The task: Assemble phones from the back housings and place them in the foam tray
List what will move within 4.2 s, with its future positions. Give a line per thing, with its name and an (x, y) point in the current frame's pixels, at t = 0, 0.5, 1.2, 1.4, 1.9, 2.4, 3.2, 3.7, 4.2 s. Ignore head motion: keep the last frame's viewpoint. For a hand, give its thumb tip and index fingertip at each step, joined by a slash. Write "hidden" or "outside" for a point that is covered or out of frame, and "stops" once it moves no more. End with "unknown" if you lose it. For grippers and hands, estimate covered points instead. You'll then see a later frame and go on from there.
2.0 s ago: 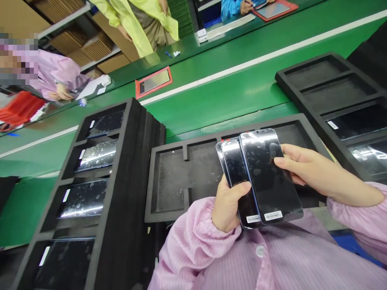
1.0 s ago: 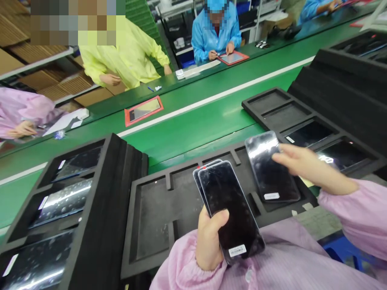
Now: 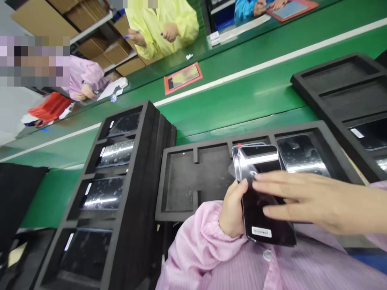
blue smartphone: (304, 161) (304, 161) (304, 161) (304, 161) (304, 161) (304, 161) (334, 161) (321, 185) (330, 212)
blue smartphone: (266, 193) (267, 195) (266, 175) stops
blue smartphone: (237, 164) (231, 170) (239, 205) (269, 218) (257, 200) (225, 189) (220, 164) (221, 182) (221, 182)
left hand: (252, 181)/(256, 180) (254, 181)/(254, 177) (243, 212)/(241, 195) (275, 227)/(270, 204) (244, 184)/(255, 186) (212, 178)/(212, 167) (263, 184)/(249, 158) (313, 221)/(289, 175) (296, 237)/(297, 211)
right hand: (290, 202)/(267, 211) (267, 166)/(273, 172) (260, 154)/(264, 159) (266, 162)/(257, 165) (280, 202)/(261, 207) (296, 142)/(287, 147) (338, 142)/(331, 144) (356, 171)/(337, 157) (372, 159)/(362, 147)

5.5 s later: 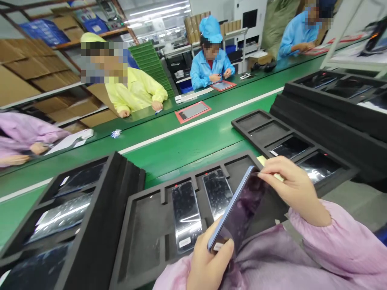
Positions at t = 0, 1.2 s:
blue smartphone: (239, 213) (261, 178)
left hand: (229, 239)/(229, 218) (258, 229)/(253, 196)
right hand: (265, 174)/(265, 180) (255, 156)/(254, 145)

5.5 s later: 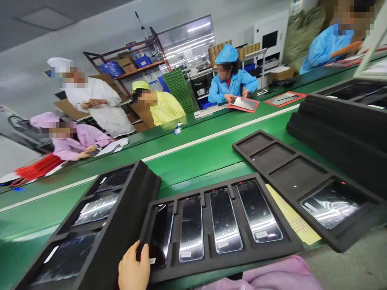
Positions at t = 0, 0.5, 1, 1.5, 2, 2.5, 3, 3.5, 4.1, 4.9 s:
blue smartphone: (259, 210) (259, 210) (259, 210) (269, 192) (252, 196) stops
blue smartphone: (225, 219) (225, 219) (225, 219) (225, 219) (224, 212) (240, 205) (228, 211) stops
blue smartphone: (191, 228) (191, 228) (191, 228) (191, 228) (194, 225) (178, 235) (201, 222) (202, 216) (201, 218) (201, 224)
blue smartphone: (161, 234) (161, 234) (161, 234) (145, 250) (169, 238) (169, 238) (169, 238) (169, 238) (169, 238) (170, 234)
black foam tray: (210, 227) (217, 230) (216, 223) stops
left hand: (143, 246)/(141, 247) (134, 275)/(130, 278) (147, 267)/(134, 260) (143, 239)/(141, 223) (202, 218)/(193, 204) (175, 225)/(179, 210) (204, 232)/(203, 218) (210, 239)/(211, 226) (210, 240)/(212, 227) (165, 252)/(169, 242)

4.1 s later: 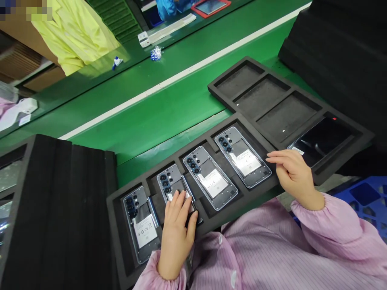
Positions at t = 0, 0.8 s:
left hand: (192, 213)/(193, 198) (135, 245)/(140, 230)
right hand: (278, 162)/(265, 164) (226, 216)/(225, 199)

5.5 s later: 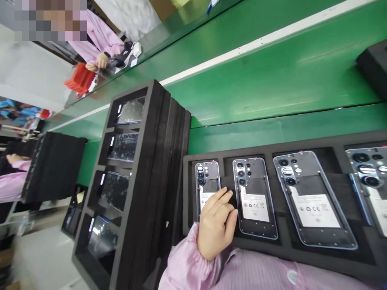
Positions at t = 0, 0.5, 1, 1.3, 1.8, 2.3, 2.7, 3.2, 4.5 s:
blue smartphone: (372, 185) outside outside outside (335, 241) hidden hidden hidden hidden
blue smartphone: (208, 185) (206, 193) (210, 198) (237, 206) (259, 208) hidden hidden hidden hidden
stack of four blue smartphones: hidden hidden hidden hidden hidden (320, 251) outside outside (319, 215)
left hand: (231, 209)/(234, 213) (201, 196)/(195, 189) (206, 195)/(199, 188) (230, 197)/(223, 189) (262, 193)/(253, 184) outside/(312, 204) unknown

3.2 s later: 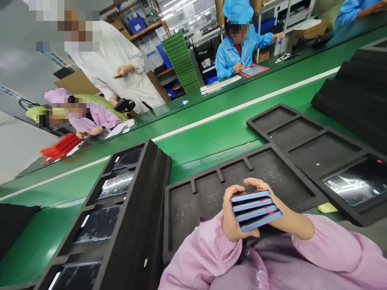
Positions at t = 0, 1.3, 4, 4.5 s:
stack of four blue smartphones: (256, 209) (241, 191) (259, 219) (262, 206)
left hand: (257, 239)/(236, 187) (228, 157)/(233, 156) (253, 218)/(244, 207) (248, 200)/(257, 196)
right hand: (249, 212)/(248, 183) (252, 188)/(240, 181) (264, 242)/(255, 212) (289, 188)/(260, 181)

